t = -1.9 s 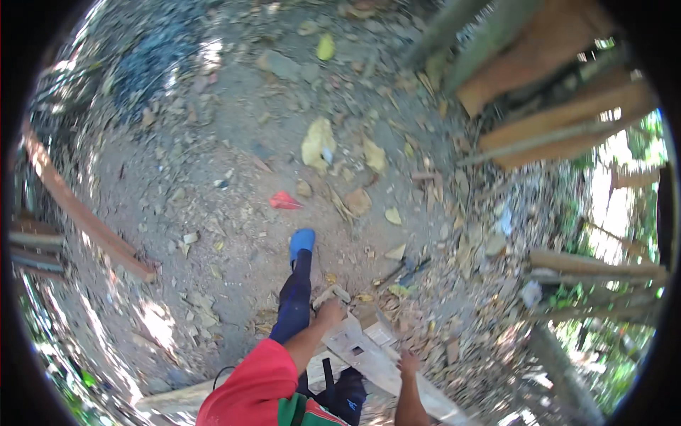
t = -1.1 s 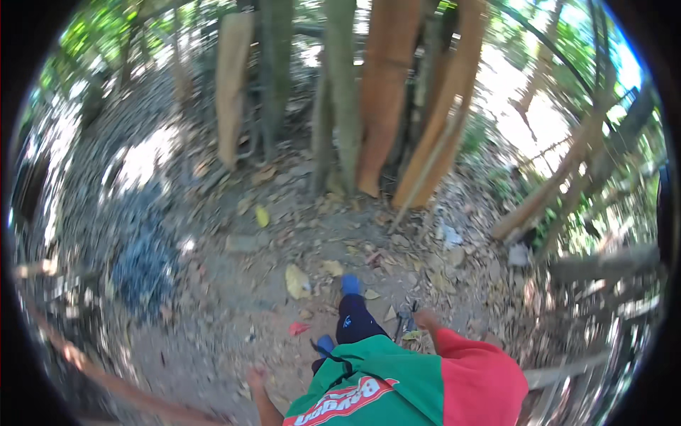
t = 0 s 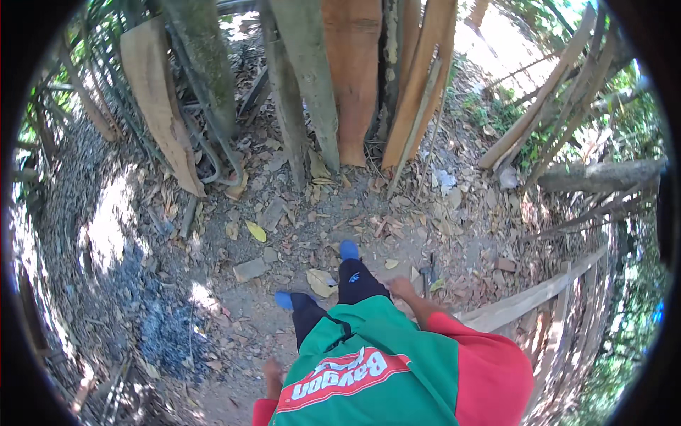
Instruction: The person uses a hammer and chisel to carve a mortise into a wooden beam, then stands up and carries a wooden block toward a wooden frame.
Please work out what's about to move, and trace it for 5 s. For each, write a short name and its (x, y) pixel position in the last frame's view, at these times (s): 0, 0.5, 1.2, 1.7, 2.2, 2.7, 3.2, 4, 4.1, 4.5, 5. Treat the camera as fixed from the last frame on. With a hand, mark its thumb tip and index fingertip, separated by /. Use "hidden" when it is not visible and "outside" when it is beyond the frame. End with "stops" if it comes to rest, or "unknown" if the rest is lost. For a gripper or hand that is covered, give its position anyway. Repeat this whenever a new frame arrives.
long narrow wooden stick: (415, 126) (415, 126) (415, 126) (401, 125) (411, 124) (420, 138) (440, 197) (376, 287) (370, 286) (331, 272) (348, 267)
left hand: (279, 359)/(276, 357) (273, 210)/(271, 208) (410, 95)/(402, 86) (423, 74)/(423, 62) (432, 70)/(427, 64) (443, 103)/(442, 103) (480, 199)/(465, 200) (382, 267)/(376, 283) (407, 267)/(401, 282) (421, 175)/(418, 172) (415, 169)/(408, 167)
right hand: (382, 283)/(384, 285) (394, 247)/(395, 253) (402, 303)/(399, 303) (389, 251)/(381, 251) (360, 248)/(360, 252) (401, 271)/(394, 273) (418, 223)/(406, 223) (371, 282)/(374, 268) (350, 277)/(352, 262) (323, 256)/(316, 244) (349, 241)/(333, 241)

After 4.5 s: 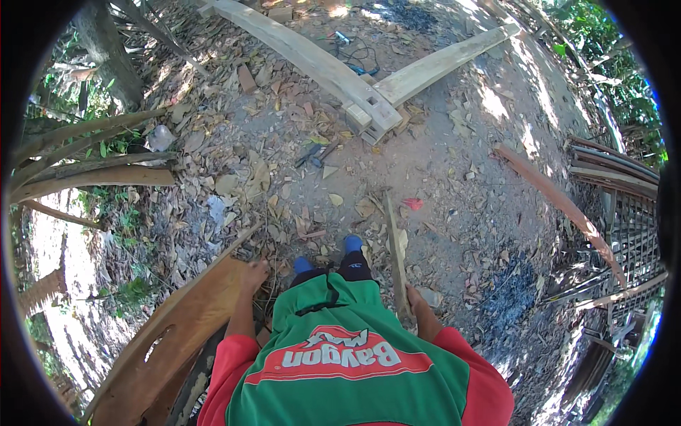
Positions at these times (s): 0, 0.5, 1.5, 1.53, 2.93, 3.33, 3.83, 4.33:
long narrow wooden stick: (397, 256) (388, 251) (318, 212) (314, 211) (187, 130) (229, 184) (242, 204) (244, 197)
left hand: (269, 265)/(267, 267) (264, 270)/(265, 275) (263, 196)/(274, 201) (256, 187)/(270, 191) (207, 154)/(240, 173) (181, 170)/(215, 173) (188, 199)/(221, 192) (206, 208)/(237, 200)
right hand: (406, 284)/(397, 292) (387, 282)/(391, 288) (365, 275)/(365, 271) (363, 275)/(364, 268) (331, 274)/(336, 266) (351, 260)/(363, 245) (363, 272)/(372, 257) (376, 271)/(384, 254)

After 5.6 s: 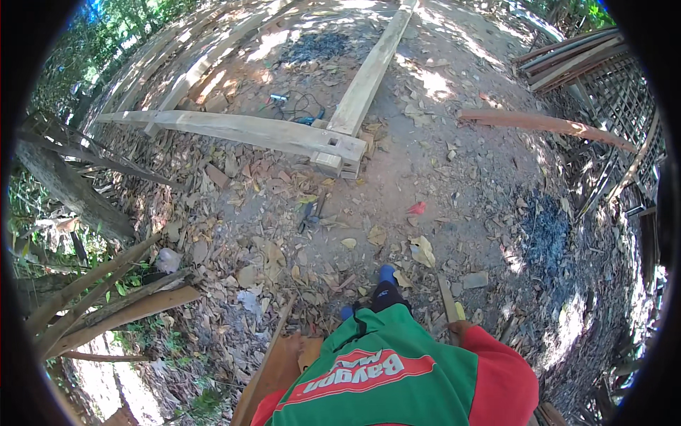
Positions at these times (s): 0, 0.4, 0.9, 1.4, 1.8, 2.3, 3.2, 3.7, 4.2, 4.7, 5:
long narrow wooden stick: (451, 305) (409, 284) (395, 248) (387, 240) (329, 211) (265, 180) (238, 165) (218, 158) (229, 113) (249, 99) (245, 97)
left hand: (299, 329)/(301, 335) (329, 269)/(327, 277) (304, 292)/(309, 299) (306, 273)/(313, 280) (261, 239)/(263, 248) (232, 264)/(229, 267) (181, 195)/(183, 202) (170, 170)/(173, 176) (169, 162)/(172, 167) (133, 175)/(133, 181) (148, 163)/(148, 170)
right hand: (442, 329)/(451, 331) (418, 307)/(426, 311) (416, 269)/(424, 266) (420, 253)/(430, 255) (377, 229)/(388, 231) (279, 187)/(293, 184) (242, 177)/(255, 174) (220, 169)/(235, 171) (225, 125)/(238, 123) (240, 102)/(246, 101) (238, 100)/(244, 99)

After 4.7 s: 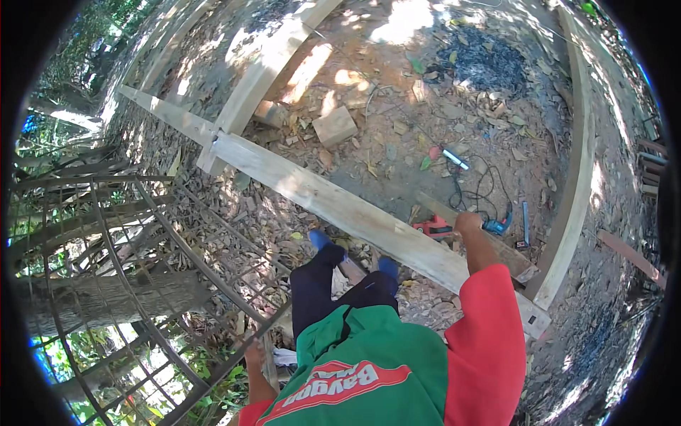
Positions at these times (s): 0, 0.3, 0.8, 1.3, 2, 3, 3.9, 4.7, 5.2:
long narrow wooden stick: (473, 234) (465, 223) (451, 200) (429, 195) (423, 208) (420, 201) (417, 230) (421, 247) (439, 368)
rectangular wooden block: (334, 127) (334, 127) (334, 127) (334, 127) (341, 131) (347, 146) (336, 149) (349, 193) (423, 310)
left hand: (258, 341)/(259, 344) (269, 303)/(271, 309) (295, 142)/(291, 144) (326, 132)/(319, 122) (335, 145)/(331, 136) (348, 151)/(340, 137) (337, 148)/(332, 147) (343, 188)/(343, 187) (423, 307)/(420, 301)
right hand: (455, 232)/(461, 225) (450, 222)/(456, 215) (445, 208)/(455, 198) (441, 208)/(453, 195) (431, 233)/(447, 217) (428, 220)/(441, 208) (412, 241)/(426, 236) (415, 279)/(424, 280) (406, 382)/(409, 381)

